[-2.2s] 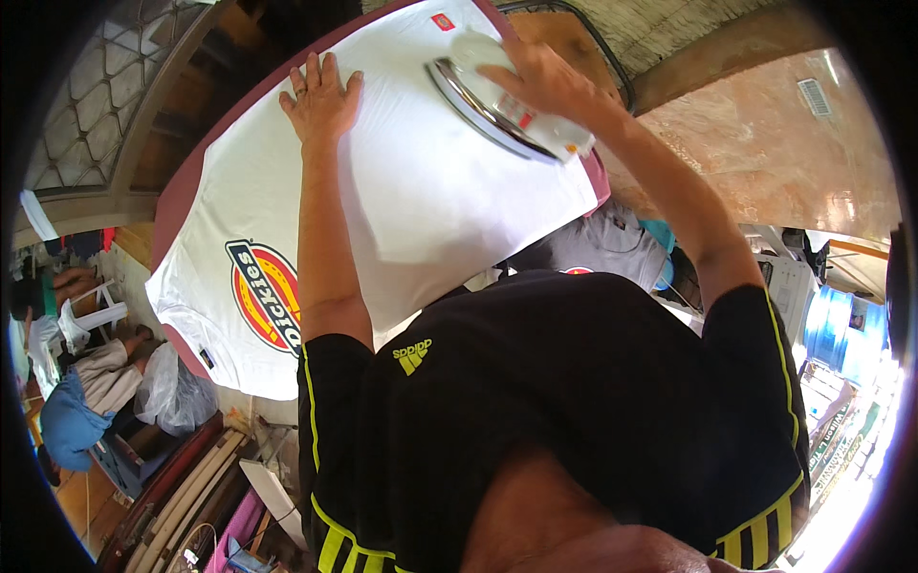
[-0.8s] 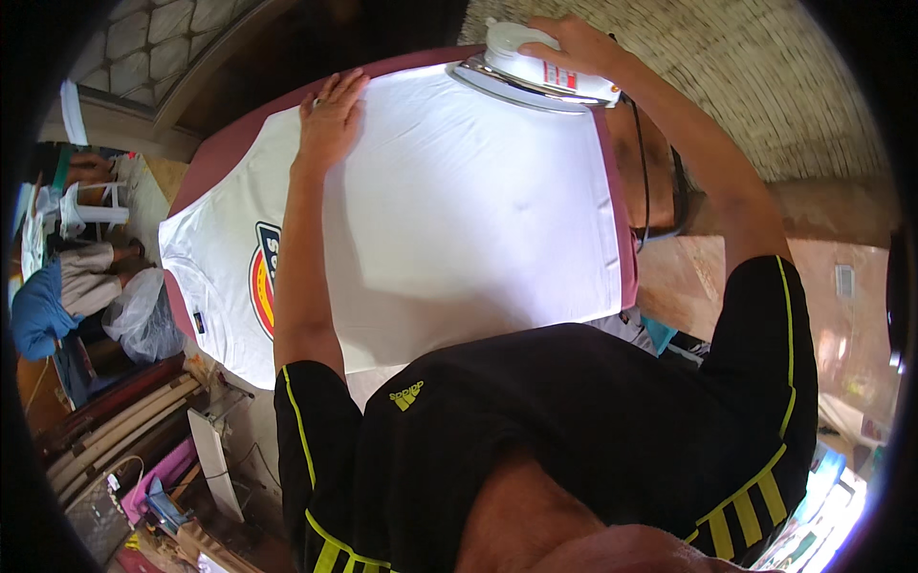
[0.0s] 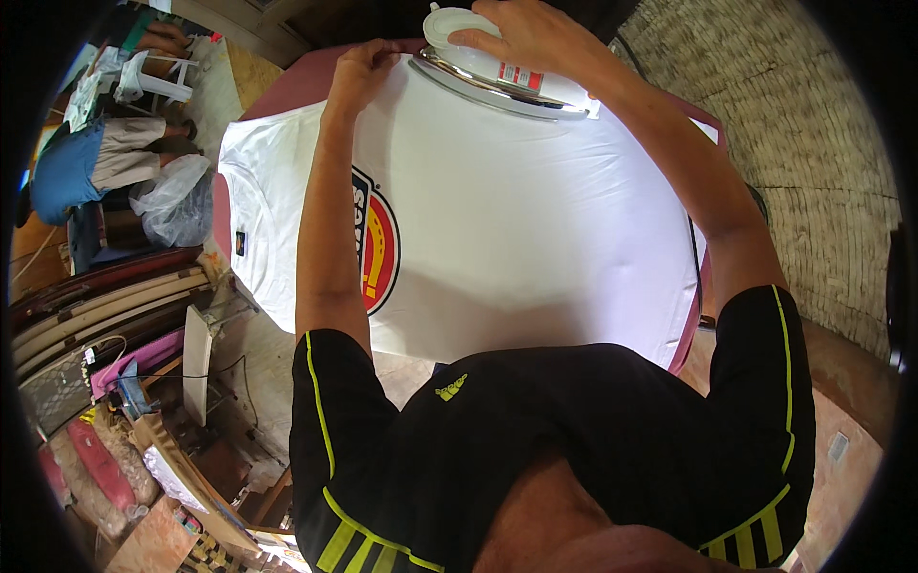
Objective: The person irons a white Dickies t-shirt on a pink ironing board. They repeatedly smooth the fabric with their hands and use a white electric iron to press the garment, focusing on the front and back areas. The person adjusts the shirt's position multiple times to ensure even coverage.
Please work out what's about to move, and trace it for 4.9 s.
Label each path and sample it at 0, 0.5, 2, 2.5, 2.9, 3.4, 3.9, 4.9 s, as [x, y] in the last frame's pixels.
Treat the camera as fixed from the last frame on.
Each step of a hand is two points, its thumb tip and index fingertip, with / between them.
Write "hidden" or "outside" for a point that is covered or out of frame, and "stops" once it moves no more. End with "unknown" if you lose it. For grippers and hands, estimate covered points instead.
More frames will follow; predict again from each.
white electric iron: [502, 69] [498, 74] [450, 200] [519, 208] [624, 104] [660, 213] [690, 195] [693, 273]
white sleeveless Dickies t-shirt: [452, 222] [457, 213] [471, 212] stops
left hand: [399, 53]/[397, 47] [403, 52]/[403, 48] [301, 119]/[260, 104] [365, 136]/[329, 115] [384, 134]/[345, 105] [543, 130]/[521, 74] unknown
right hand: [459, 34]/[488, 26] [462, 32]/[498, 33] [384, 158]/[424, 136] [485, 174]/[517, 157] [612, 48]/[626, 60] [676, 186]/[691, 171] [708, 154]/[724, 161] [715, 238]/[728, 217]

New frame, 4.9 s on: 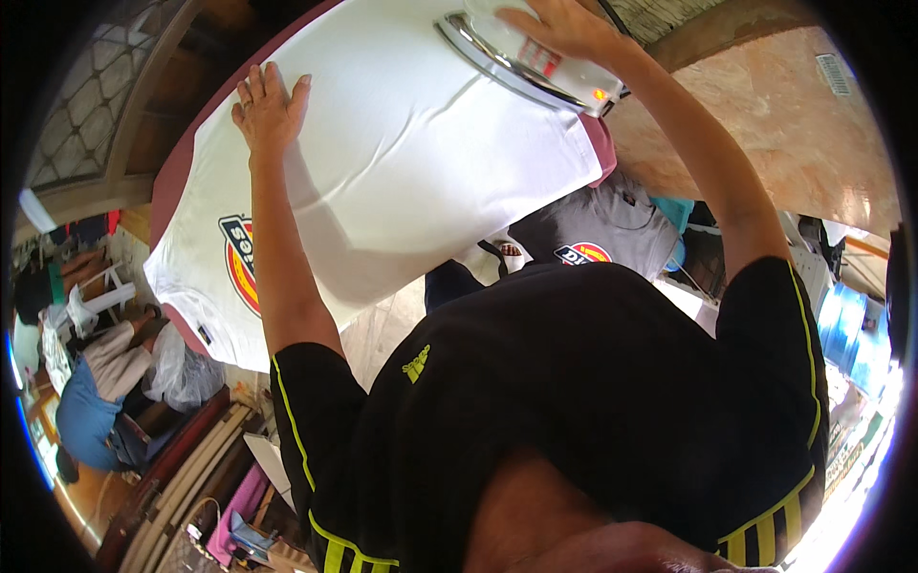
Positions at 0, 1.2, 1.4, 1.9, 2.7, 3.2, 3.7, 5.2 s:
white electric iron: [528, 57] [397, 112] [443, 116] [328, 179] [249, 139] [271, 89] [212, 134] [172, 259]
white sleeveless Dickies t-shirt: [370, 172] [370, 172] [370, 172] [370, 172] [370, 172] [370, 172] [370, 172] [326, 195]
left hand: [306, 79]/[267, 61] [470, 227]/[421, 198] [470, 229]/[422, 200] [444, 246]/[426, 230] [207, 222]/[180, 226] [206, 225]/[174, 242] [195, 240]/[174, 243] [166, 291]/[161, 291]
right hand: [504, 14]/outside [352, 118]/[356, 91] [409, 105]/[410, 87] [293, 184]/[297, 155] [225, 136]/[230, 115] [239, 80]/[255, 61] [198, 132]/[198, 120] [156, 266]/[154, 245]

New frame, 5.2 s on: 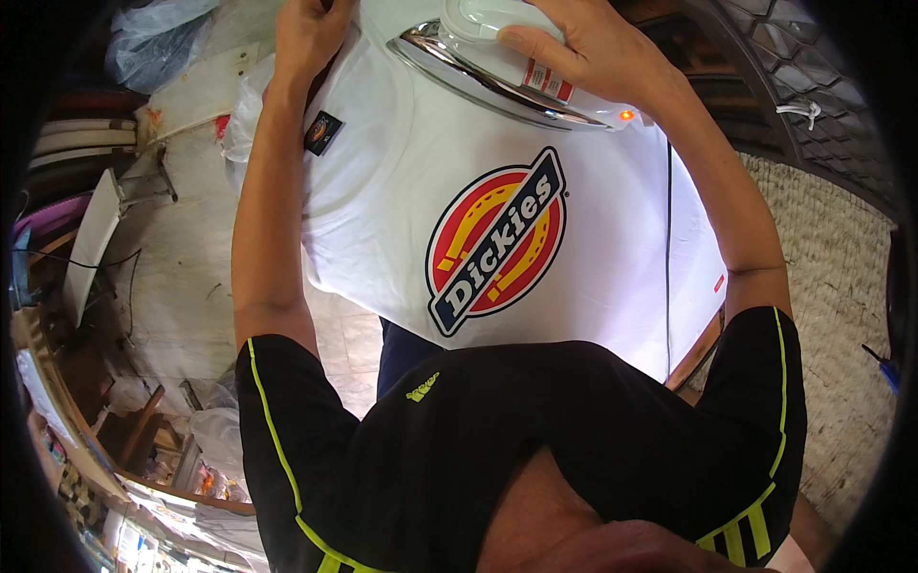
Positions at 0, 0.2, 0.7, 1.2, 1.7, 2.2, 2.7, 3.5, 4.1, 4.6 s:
white electric iron: [514, 69] [509, 67] [506, 60] [582, 102] [650, 229] [639, 302] [643, 260] [644, 276] [649, 293] [660, 145]
white sleeveless Dickies t-shirt: [524, 208] [525, 209] [530, 233] stops
left hand: outside outside outside [653, 34]/[622, 12] [726, 233]/[723, 206] [722, 327]/[700, 301] [729, 250]/[732, 224] [589, 406]/[590, 401] [686, 295]/[711, 269] [459, 38]/outside
right hand: [510, 34]/[531, 20] [510, 33]/[537, 22] [485, 12]/[511, 1] [533, 42]/[515, 35] [667, 191]/[666, 159] [660, 297]/[679, 271] [663, 214]/[651, 197] [671, 258]/[662, 248] [657, 272]/[676, 238] [674, 138]/[678, 121]

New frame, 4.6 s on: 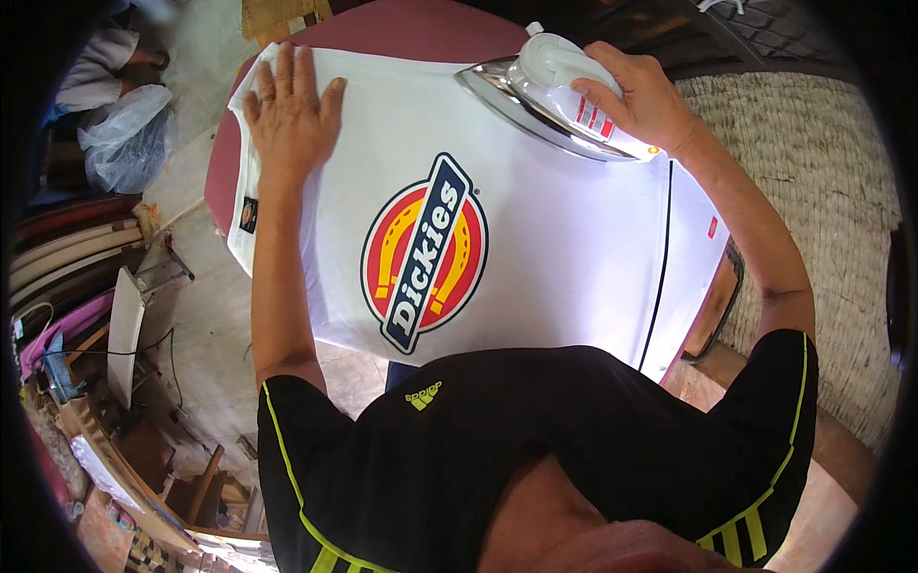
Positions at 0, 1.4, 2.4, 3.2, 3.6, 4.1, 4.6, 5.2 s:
white electric iron: [562, 100] [378, 77] [574, 234] [537, 356] [515, 384] [593, 306] [593, 163] [652, 232]
left hand: [341, 83]/[305, 47] [253, 104]/[240, 72] [567, 390]/[576, 380] [501, 383]/[512, 374] [418, 360]/[419, 350] [501, 306]/[497, 271] [532, 271]/[532, 224] [531, 279]/[545, 232]
right hand: [571, 87]/[574, 66] [323, 44]/[357, 24] [586, 207]/[601, 200] [551, 337]/[563, 318] [507, 388]/[521, 356] [609, 285]/[623, 272] [602, 122]/[611, 106] [674, 209]/[680, 215]

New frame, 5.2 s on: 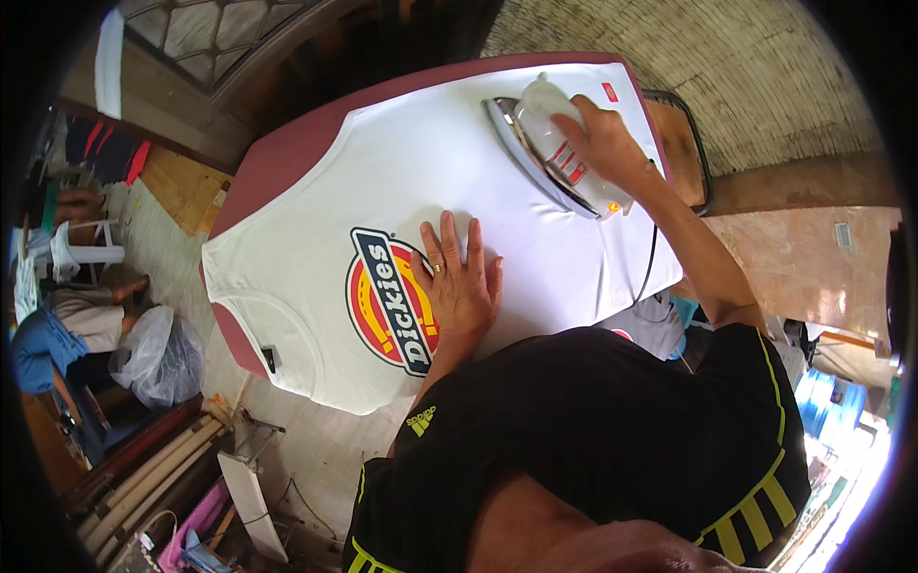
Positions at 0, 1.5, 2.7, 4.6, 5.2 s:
white electric iron: [556, 150] [693, 166] hidden [702, 171] [702, 171]
white sleeveless Dickies t-shirt: [438, 229] [438, 229] [528, 313] [590, 20] [523, 303]
left hand: [496, 262]/[474, 221] [594, 289]/[600, 266] [557, 333]/[553, 316] unknown
right hand: [553, 118]/[569, 116] [695, 137]/[694, 134] [727, 49]/[698, 34] [836, 160]/[830, 149] [664, 359]/[659, 350]

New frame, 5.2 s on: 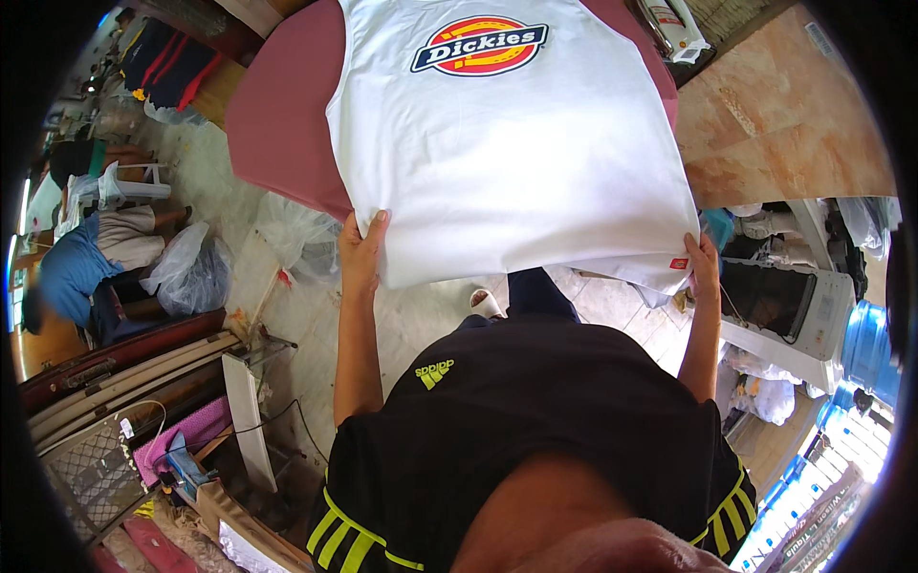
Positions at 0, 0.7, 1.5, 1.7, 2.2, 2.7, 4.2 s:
white sleeveless Dickies t-shirt: [502, 136] [480, 83] [482, 88] [482, 88] [470, 80] stops
left hand: [384, 210]/[385, 205] [345, 165]/[342, 172] [328, 124]/[319, 122] [339, 41]/[329, 33] outside [401, 27]/outside [509, 108]/[453, 80]
right hand: [685, 235]/[680, 227] [639, 68]/[644, 49] [641, 61]/[641, 52] outside outside outside [572, 46]/[568, 22]

